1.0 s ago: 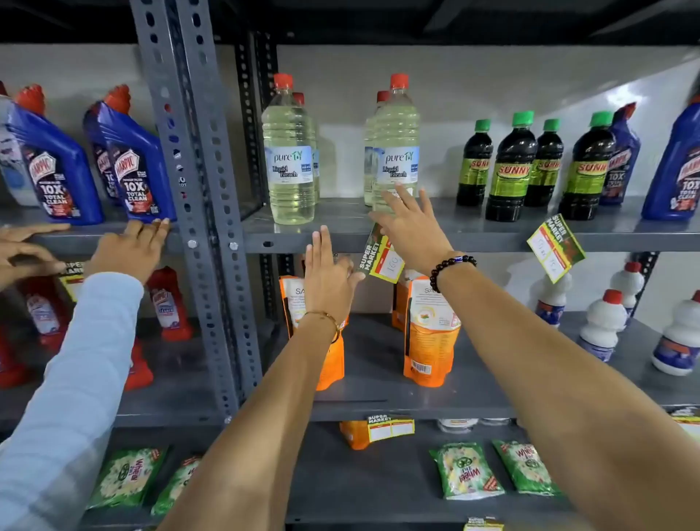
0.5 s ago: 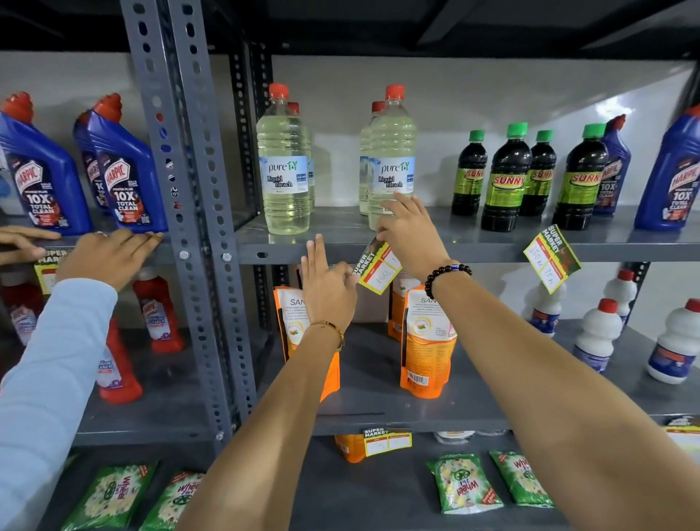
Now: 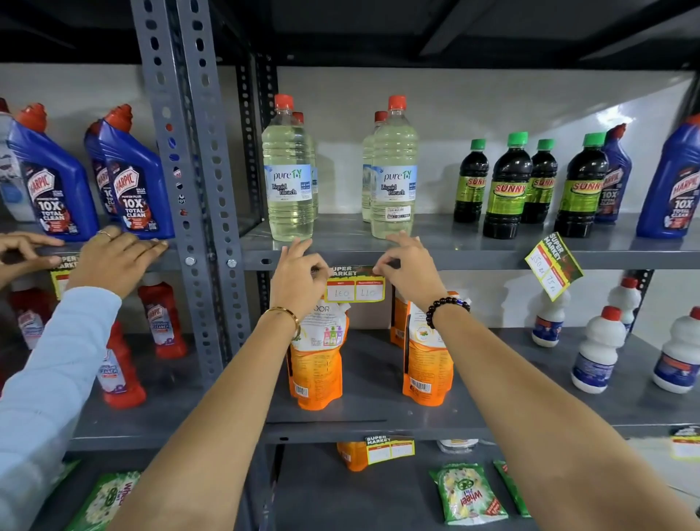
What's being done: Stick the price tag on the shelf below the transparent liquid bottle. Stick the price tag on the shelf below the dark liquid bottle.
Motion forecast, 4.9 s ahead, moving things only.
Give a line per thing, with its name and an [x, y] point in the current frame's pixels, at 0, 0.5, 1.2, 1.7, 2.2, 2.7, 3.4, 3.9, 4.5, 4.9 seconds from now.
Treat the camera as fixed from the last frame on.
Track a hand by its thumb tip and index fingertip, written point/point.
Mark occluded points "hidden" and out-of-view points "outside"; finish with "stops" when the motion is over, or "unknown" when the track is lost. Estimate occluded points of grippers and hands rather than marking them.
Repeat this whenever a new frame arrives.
yellow supermarket price tag: [354, 286] [347, 276] [347, 277] [353, 276] [324, 275] stops
yellow supermarket price tag: [555, 265] [555, 265] [555, 265] [555, 265] [555, 265] [555, 265] [563, 273] [586, 287] [586, 276] [583, 276]
left hand: [327, 268]/[329, 277] [318, 253]/[322, 259] [336, 254]/[323, 236] [339, 255]/[327, 247] [403, 256]/[386, 231] [555, 243]/[551, 215] [558, 240]/[556, 246] [563, 270]/[562, 279] [566, 252]/[563, 258] [572, 256]/[561, 241]
right hand: [378, 264]/[376, 268] [369, 254]/[371, 259] [357, 254]/[366, 236] [356, 251]/[357, 246] [452, 253]/[465, 233] [596, 274]/[599, 263] [586, 273]/[585, 276] [617, 269]/[617, 276] [606, 258]/[611, 262] [599, 254]/[595, 245]

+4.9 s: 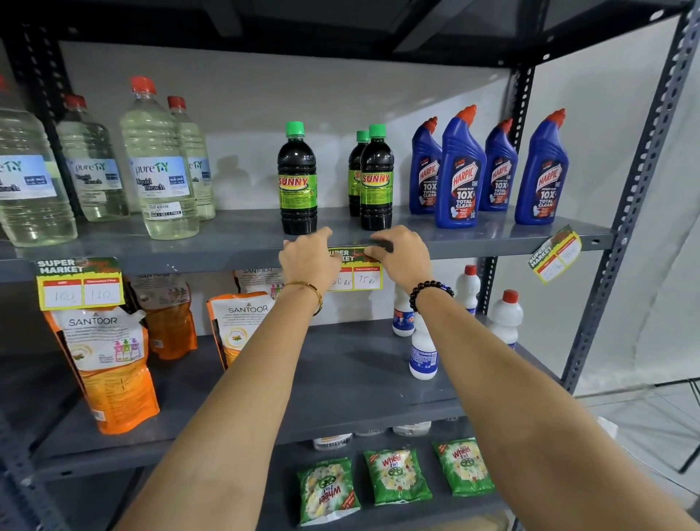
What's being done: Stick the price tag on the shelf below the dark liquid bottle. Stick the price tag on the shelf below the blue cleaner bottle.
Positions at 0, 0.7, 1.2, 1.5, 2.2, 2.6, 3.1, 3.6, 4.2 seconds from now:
yellow supermarket price tag: [556, 254] [556, 254] [556, 254] [556, 254] [555, 258] [542, 261] [533, 259] [529, 258] [526, 258]
left hand: [338, 251]/[332, 235] [346, 252]/[331, 248] [440, 265]/[421, 244] [536, 261]/[514, 249] [530, 253]/[521, 255] [520, 244]/[518, 248] [516, 238]/[505, 239] [512, 237]/[496, 235] [521, 240]/[496, 231]
right hand: [369, 247]/[372, 238] [361, 245]/[369, 240] [493, 254]/[492, 229] [583, 247]/[570, 227] [566, 230]/[569, 230] [558, 246]/[561, 250] [549, 245]/[552, 249] [551, 239]/[553, 241] [542, 238]/[541, 230]

